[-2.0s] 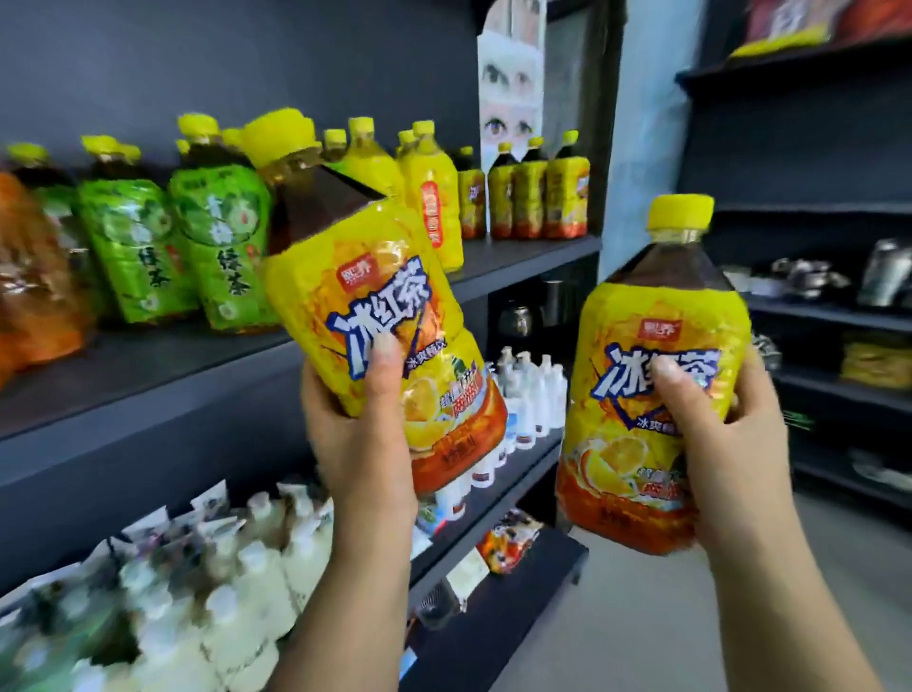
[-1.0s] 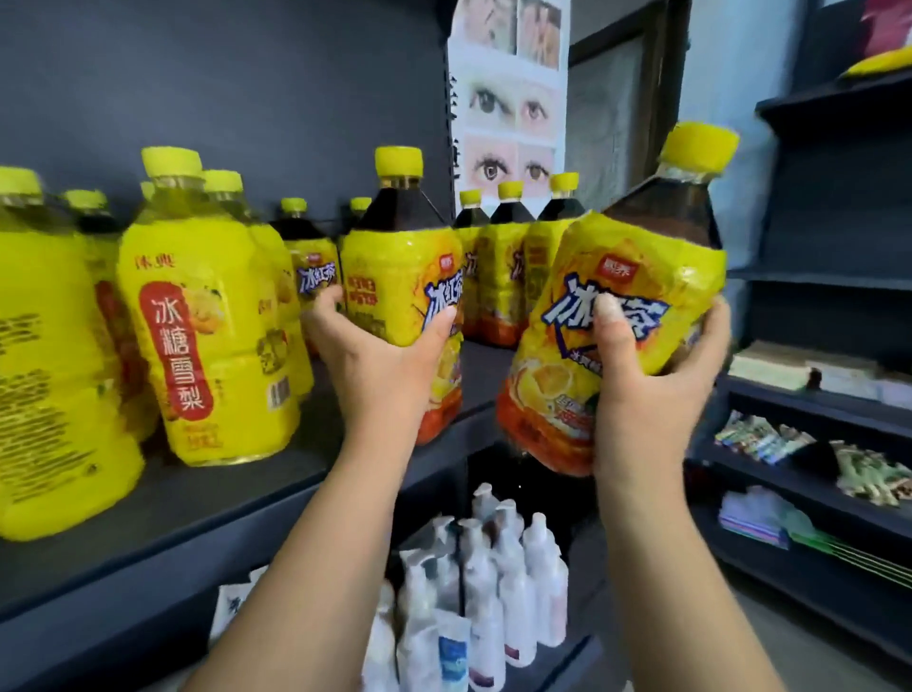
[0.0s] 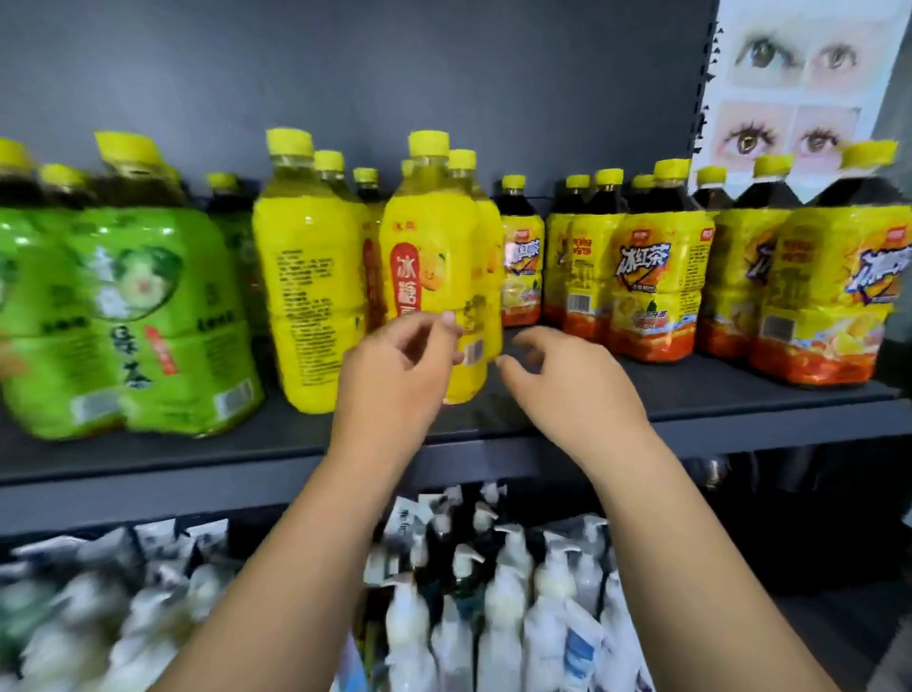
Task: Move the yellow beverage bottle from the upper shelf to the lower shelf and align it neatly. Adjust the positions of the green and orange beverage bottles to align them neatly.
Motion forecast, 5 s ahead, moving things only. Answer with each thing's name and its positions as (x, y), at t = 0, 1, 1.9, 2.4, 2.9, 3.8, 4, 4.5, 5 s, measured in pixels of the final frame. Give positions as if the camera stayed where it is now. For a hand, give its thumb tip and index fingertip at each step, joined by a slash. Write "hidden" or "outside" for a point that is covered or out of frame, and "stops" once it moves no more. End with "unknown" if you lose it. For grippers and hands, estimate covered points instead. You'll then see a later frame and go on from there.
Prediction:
right hand: (498, 343)/(509, 327) outside outside outside outside outside outside outside outside

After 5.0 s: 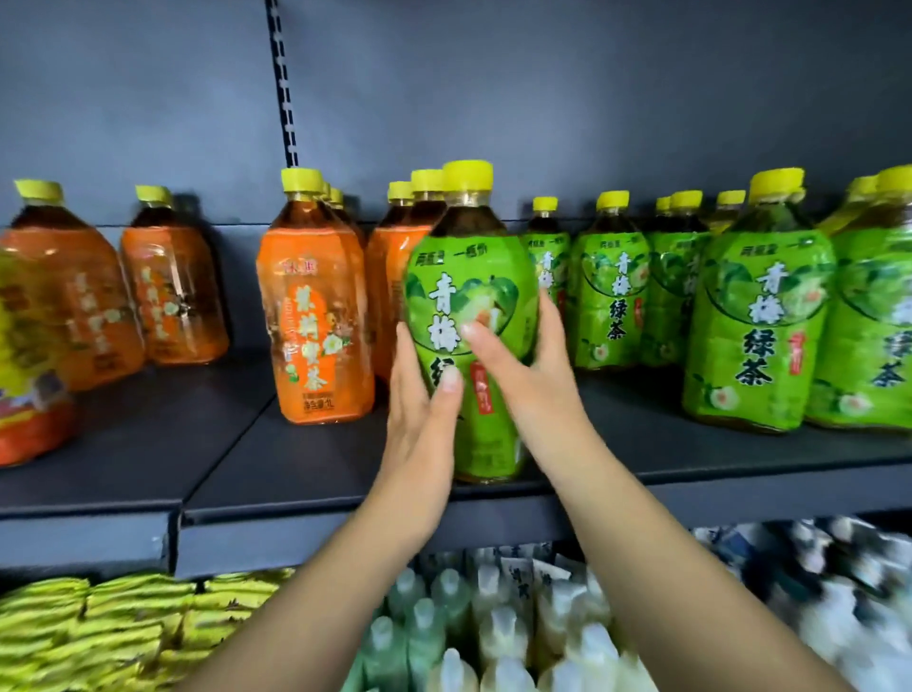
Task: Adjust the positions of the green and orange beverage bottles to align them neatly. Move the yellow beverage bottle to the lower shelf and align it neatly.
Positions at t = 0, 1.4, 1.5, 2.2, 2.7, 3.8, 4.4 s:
yellow-label iced black tea bottle: (24, 364) (24, 364) (24, 364) outside (10, 343) hidden hidden
green plum tea bottle: (472, 328) (614, 304) stops
left hand: (472, 357)/(410, 302) (311, 509)/(327, 502) (141, 523)/(173, 520) outside outside unknown
right hand: (442, 329)/(503, 274) (442, 433)/(462, 401) (353, 448)/(382, 420) outside/(19, 325) outside/(23, 330) unknown

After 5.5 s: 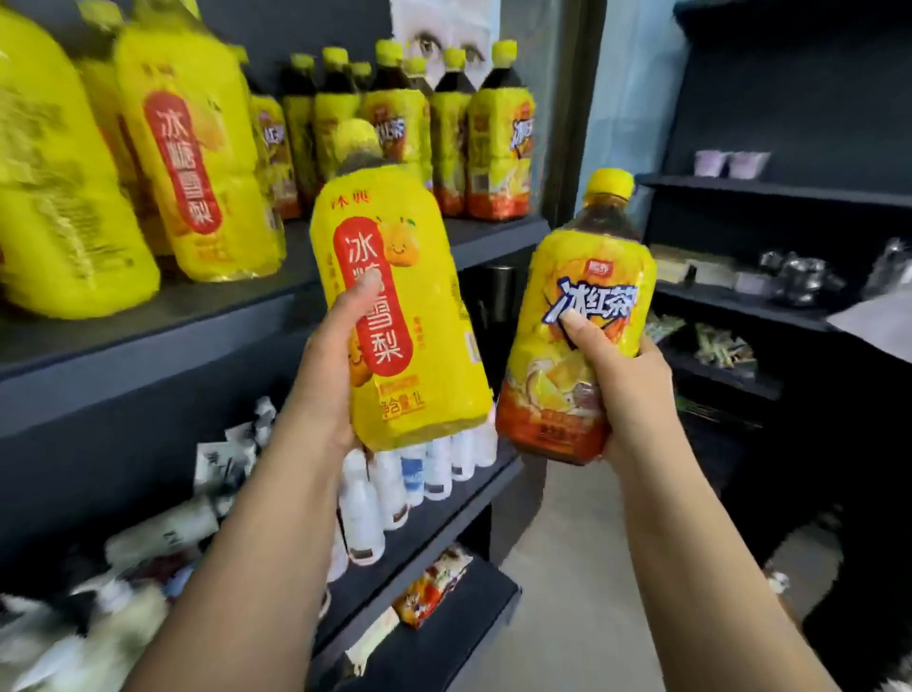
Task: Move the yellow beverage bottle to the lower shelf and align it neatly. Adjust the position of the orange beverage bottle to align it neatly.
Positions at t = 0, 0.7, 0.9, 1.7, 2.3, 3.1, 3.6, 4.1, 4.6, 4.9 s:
yellow-label iced black tea bottle: (577, 328) (453, 143) (378, 142) (402, 143) stops
yellow pear drink bottle: (396, 300) (193, 121) (176, 127) (259, 147) stops
left hand: (388, 280)/(421, 295) (268, 134)/(132, 115) (275, 146)/(87, 124) (354, 302)/(270, 273) outside unknown
right hand: (554, 316)/(574, 319) (452, 137)/(457, 136) (364, 132)/(407, 124) (370, 230)/(351, 237) outside unknown

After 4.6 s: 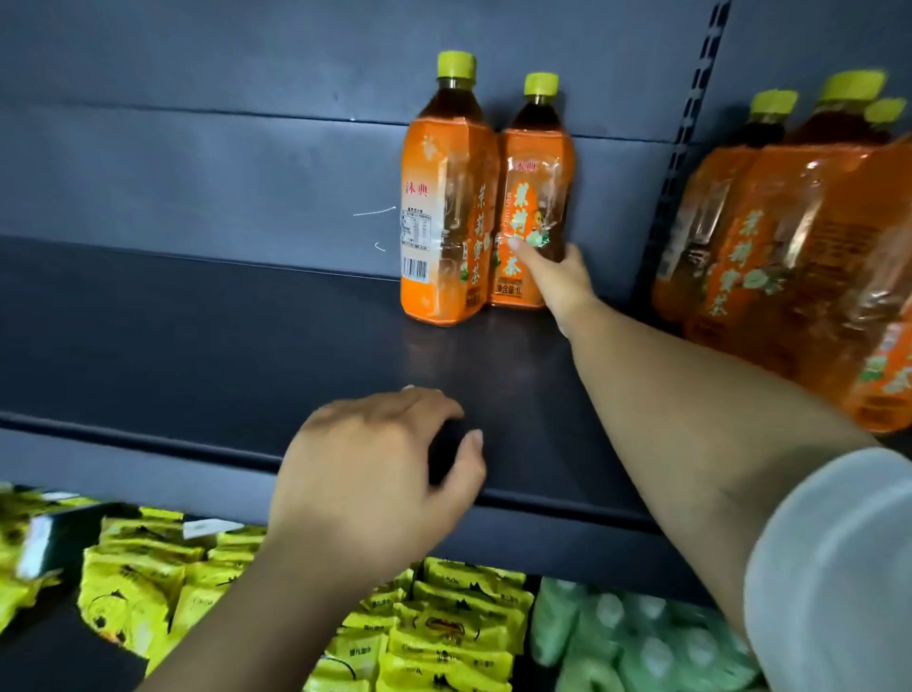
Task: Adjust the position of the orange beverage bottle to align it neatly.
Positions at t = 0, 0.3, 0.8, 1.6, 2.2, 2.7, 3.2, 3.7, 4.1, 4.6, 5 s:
orange jasmine tea bottle: (447, 203) (447, 203) (443, 207) (542, 246) outside outside outside outside stops
orange jasmine tea bottle: (532, 203) (536, 204) (594, 240) (791, 290) outside outside outside outside stops
left hand: (469, 431)/(455, 438) (466, 432)/(455, 438) (480, 216)/(399, 186) (573, 329)/(510, 244) outside outside outside outside unknown
right hand: (507, 234)/(542, 241) (511, 242)/(549, 244) (578, 306)/(603, 277) (794, 401)/(763, 330) outside outside outside outside unknown

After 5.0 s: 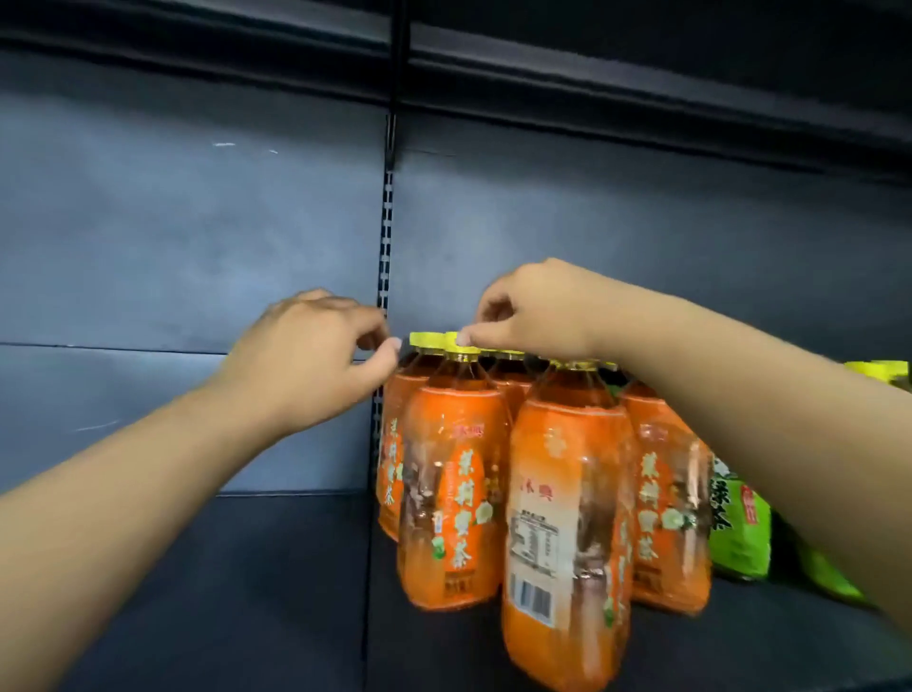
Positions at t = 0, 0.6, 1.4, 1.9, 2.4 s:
orange jasmine tea bottle: (453, 485) (445, 477) (440, 471) (465, 475) (441, 474)
left hand: (407, 340)/(390, 341) (449, 366)/(444, 356) (426, 398)/(416, 364) (392, 413)/(418, 370) (395, 415)/(423, 378)
right hand: (445, 331)/(477, 329) (434, 361)/(449, 358) (421, 377)/(468, 368) (461, 363)/(470, 369) (443, 369)/(450, 363)

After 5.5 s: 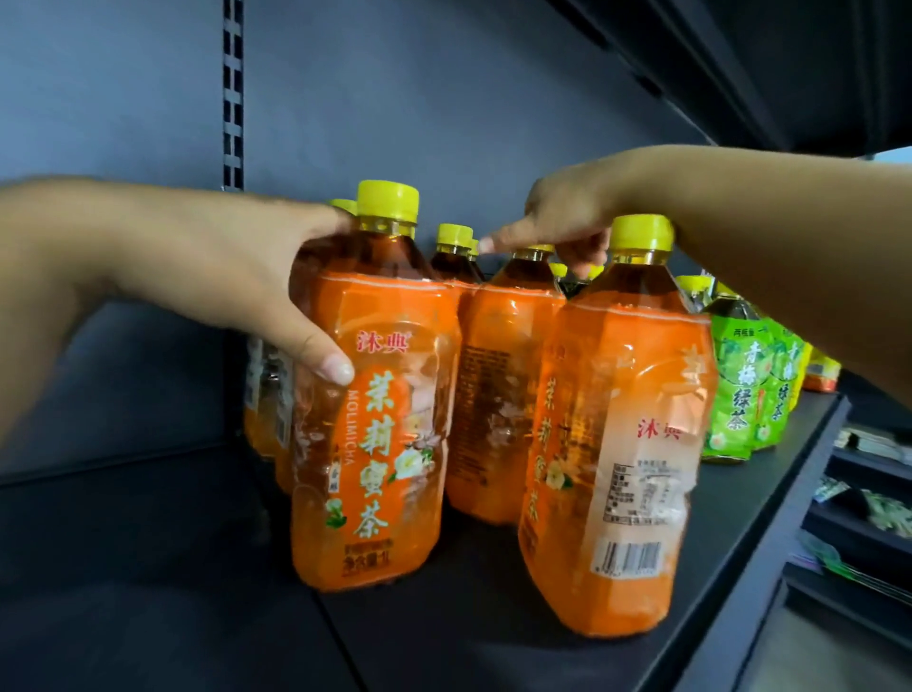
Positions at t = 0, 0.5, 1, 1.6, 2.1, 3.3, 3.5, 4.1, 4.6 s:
orange jasmine tea bottle: hidden hidden (373, 410) (392, 397) stops
orange jasmine tea bottle: (506, 392) (503, 386) (497, 393) (478, 380) stops
orange jasmine tea bottle: (620, 442) (620, 442) (620, 442) (605, 442) (568, 444) (553, 470) (564, 467) (641, 450) (563, 373)
orange jasmine tea bottle: hidden hidden hidden (728, 420) (669, 393) (493, 352) (499, 351) (770, 381) (770, 381)
right hand: (471, 232)/(539, 261) (488, 255)/(516, 262) (479, 259)/(486, 256) (668, 254)/(591, 280) (659, 364)/(672, 313) (510, 355)/(513, 345) (518, 375)/(524, 347) (815, 473)/(674, 379) (613, 369)/(583, 339)

